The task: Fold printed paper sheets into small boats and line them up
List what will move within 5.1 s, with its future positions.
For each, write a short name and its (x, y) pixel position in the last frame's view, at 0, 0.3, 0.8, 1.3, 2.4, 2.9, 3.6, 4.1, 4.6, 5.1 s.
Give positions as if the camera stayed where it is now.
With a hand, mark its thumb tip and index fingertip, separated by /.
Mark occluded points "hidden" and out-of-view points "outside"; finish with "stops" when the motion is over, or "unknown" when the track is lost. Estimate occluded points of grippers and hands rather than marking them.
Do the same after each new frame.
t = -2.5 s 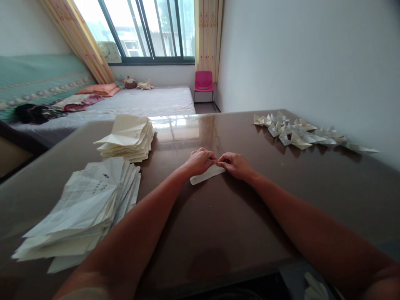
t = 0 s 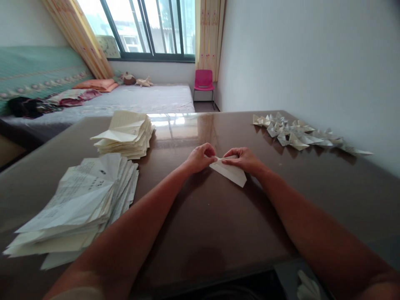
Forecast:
partly folded paper sheet: (229, 171) (230, 171) (229, 169) (229, 170) (228, 178) (218, 166) (219, 163) (215, 161) stops
left hand: (217, 160)/(215, 157) (217, 159)/(218, 159) (216, 159)/(217, 156) (218, 160)/(217, 162) (219, 163)/(215, 166) (218, 164)/(215, 164) (209, 165)/(209, 169) (207, 169)/(209, 170) (203, 161)/(203, 161) (195, 165)/(198, 165)
right hand: (222, 162)/(223, 160) (223, 161)/(224, 159) (223, 159)/(225, 158) (222, 159)/(224, 157) (220, 165)/(220, 165) (225, 157)/(226, 160) (233, 165)/(225, 164) (228, 166)/(225, 168) (226, 163)/(226, 164) (226, 163)/(226, 164)

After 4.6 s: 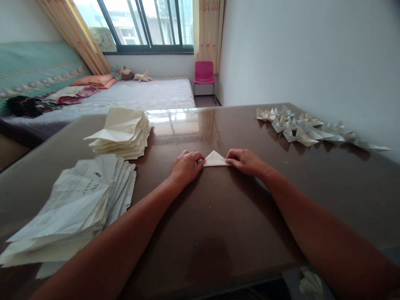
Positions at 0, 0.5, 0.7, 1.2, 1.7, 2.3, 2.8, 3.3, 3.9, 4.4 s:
partly folded paper sheet: (215, 160) (213, 160) (213, 160) (214, 160) (218, 159) (220, 159) (219, 159) (220, 158) (220, 158) (223, 159)
left hand: (203, 160)/(203, 160) (195, 164)/(198, 164) (198, 167)/(199, 166) (203, 161)/(197, 165) (213, 167)/(216, 163) (213, 170)/(221, 165) (213, 170)/(221, 164) (216, 172)/(226, 164) (215, 170)/(227, 165) (223, 167)/(220, 168)

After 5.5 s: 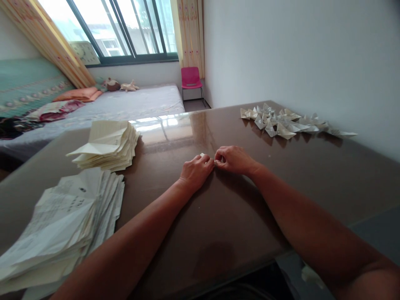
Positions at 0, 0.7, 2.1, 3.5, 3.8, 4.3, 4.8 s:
partly folded paper sheet: (214, 162) (209, 174) (216, 173) (212, 164) stops
left hand: (213, 165)/(210, 167) (212, 158)/(209, 162) (203, 156)/(200, 159) (209, 169)/(217, 166) (209, 169)/(217, 165) (210, 169)/(218, 162) (214, 170)/(218, 165)
right hand: (217, 161)/(217, 162) (213, 155)/(213, 160) (209, 161)/(211, 162) (216, 164)/(216, 163) (219, 165)/(216, 164) (223, 168)/(218, 170) (224, 165)/(218, 166)

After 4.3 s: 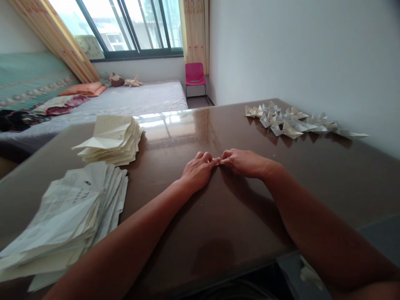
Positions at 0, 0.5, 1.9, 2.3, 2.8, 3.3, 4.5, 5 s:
partly folded paper sheet: (217, 161) (218, 161) (211, 162) (211, 161) (213, 160) (214, 159) (208, 157) (209, 158)
left hand: (214, 166)/(221, 160) (217, 168)/(221, 163) (204, 167)/(205, 165) (206, 168)/(207, 165) (204, 165)/(206, 164) (208, 165)/(207, 163) (210, 164)/(210, 152) (205, 157)/(207, 152)
right hand: (226, 166)/(221, 168) (228, 163)/(221, 164) (225, 164)/(223, 167) (224, 164)/(223, 167) (223, 155)/(221, 153) (221, 166)/(216, 155) (212, 161)/(208, 148) (213, 160)/(207, 144)

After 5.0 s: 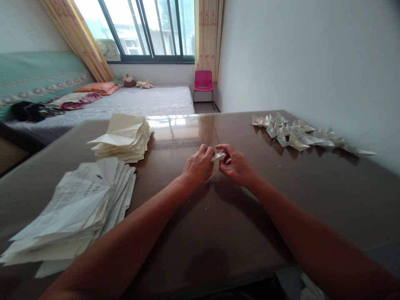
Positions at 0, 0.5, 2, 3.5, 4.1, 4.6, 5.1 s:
partly folded paper sheet: (216, 163) (218, 167) (219, 170) stops
left hand: (212, 162)/(214, 157) (213, 163)/(216, 156) (213, 172)/(215, 171) (215, 170)/(210, 172) stops
right hand: (220, 165)/(215, 149) (220, 164)/(217, 148) (228, 169)/(223, 167) (223, 174)/(217, 172) (223, 174)/(219, 172) stops

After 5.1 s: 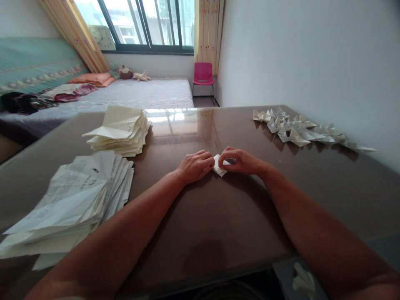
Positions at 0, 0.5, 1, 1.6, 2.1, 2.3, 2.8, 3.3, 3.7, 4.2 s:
left hand: (212, 166)/(211, 167) (211, 167)/(211, 168) (214, 169)/(215, 171) (215, 171)/(214, 171) (212, 173)/(216, 169) (214, 173)/(217, 174) (216, 172)/(215, 173) (223, 173)/(220, 174) (222, 175)/(217, 178) (221, 181)/(226, 174)
right hand: (222, 168)/(219, 168) (223, 170)/(221, 166) (223, 170)/(219, 166) (221, 172)/(219, 171) (219, 169)/(217, 166) (219, 167)/(218, 166) (242, 179)/(225, 178) (238, 188)/(233, 186) (239, 180)/(233, 182) (226, 161)/(228, 163)

